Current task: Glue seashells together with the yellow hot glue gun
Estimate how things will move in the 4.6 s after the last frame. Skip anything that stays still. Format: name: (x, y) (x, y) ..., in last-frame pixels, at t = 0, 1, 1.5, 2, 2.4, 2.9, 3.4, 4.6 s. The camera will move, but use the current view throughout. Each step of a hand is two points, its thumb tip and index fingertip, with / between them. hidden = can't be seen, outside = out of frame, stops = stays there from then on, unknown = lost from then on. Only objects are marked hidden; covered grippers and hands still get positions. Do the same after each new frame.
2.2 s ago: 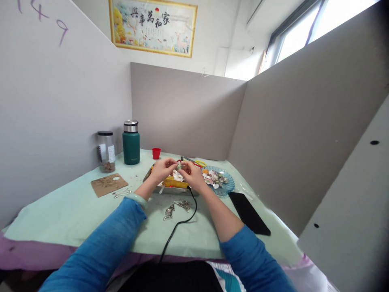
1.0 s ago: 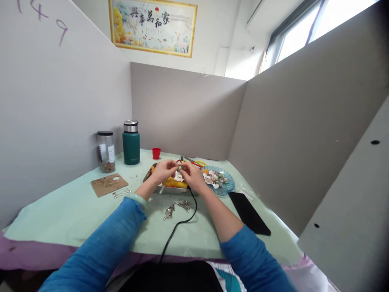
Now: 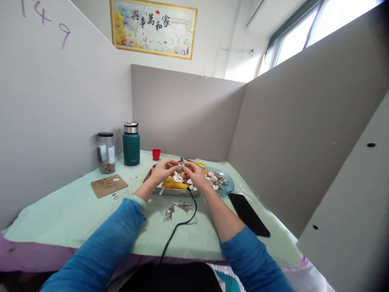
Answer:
yellow hot glue gun: (173, 185) (173, 185) (173, 185) (173, 185) (173, 185) (173, 185) (173, 185) (180, 175)
small glued seashell cluster: (181, 166) (182, 168) (181, 168) (181, 168) (190, 165) (212, 179) (211, 178) hidden
left hand: (180, 167)/(178, 166) (181, 170)/(179, 167) (182, 171)/(179, 168) (181, 171)/(179, 168) (179, 168)/(178, 168) (177, 168)/(175, 168) (177, 168)/(175, 169) (172, 167)/(171, 167)
right hand: (183, 168)/(182, 165) (181, 170)/(181, 166) (182, 170)/(181, 167) (182, 171)/(181, 166) (193, 166)/(191, 162) (215, 180)/(213, 178) (214, 177)/(213, 175) (185, 177)/(184, 178)

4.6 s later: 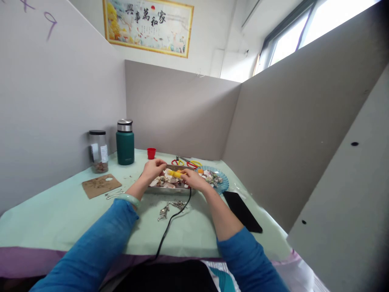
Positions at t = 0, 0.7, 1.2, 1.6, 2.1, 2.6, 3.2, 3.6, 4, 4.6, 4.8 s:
yellow hot glue gun: (175, 174) (190, 160) (196, 154) (194, 157) (193, 157) (194, 157) (193, 156) (195, 156) (193, 157) (188, 160) (188, 159)
left hand: (167, 166)/(166, 166) (173, 181)/(174, 179) (172, 184)/(174, 181) (166, 189)/(168, 187) (176, 189)/(181, 190) (176, 185)/(178, 184) (178, 186)/(180, 187) (180, 176)/(180, 176) (183, 171)/(181, 172) (178, 169)/(179, 170) (177, 168)/(181, 169)
right hand: (180, 176)/(179, 177) (188, 165)/(192, 167) (192, 161)/(194, 163) (189, 163)/(191, 164) (190, 163)/(190, 163) (190, 162)/(190, 162) (191, 162)/(190, 163) (191, 161)/(191, 163) (188, 164)/(189, 165) (182, 169)/(185, 168) (182, 168)/(185, 167)

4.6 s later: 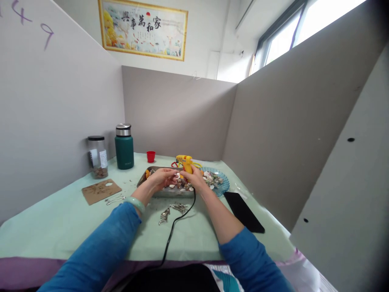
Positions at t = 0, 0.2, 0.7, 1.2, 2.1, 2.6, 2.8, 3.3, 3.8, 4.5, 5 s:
small pale seashell: (177, 174) (178, 172) (179, 169) (174, 167) (167, 167) stops
left hand: (177, 172)/(178, 173) (176, 171)/(180, 171) (179, 172)/(179, 169) (174, 167)/(173, 168) (167, 169)/(167, 165) (166, 167)/(165, 165) stops
right hand: (181, 172)/(184, 170) (181, 170)/(184, 169) (182, 169)/(185, 169) (181, 170)/(184, 169) (179, 173)/(179, 175) stops

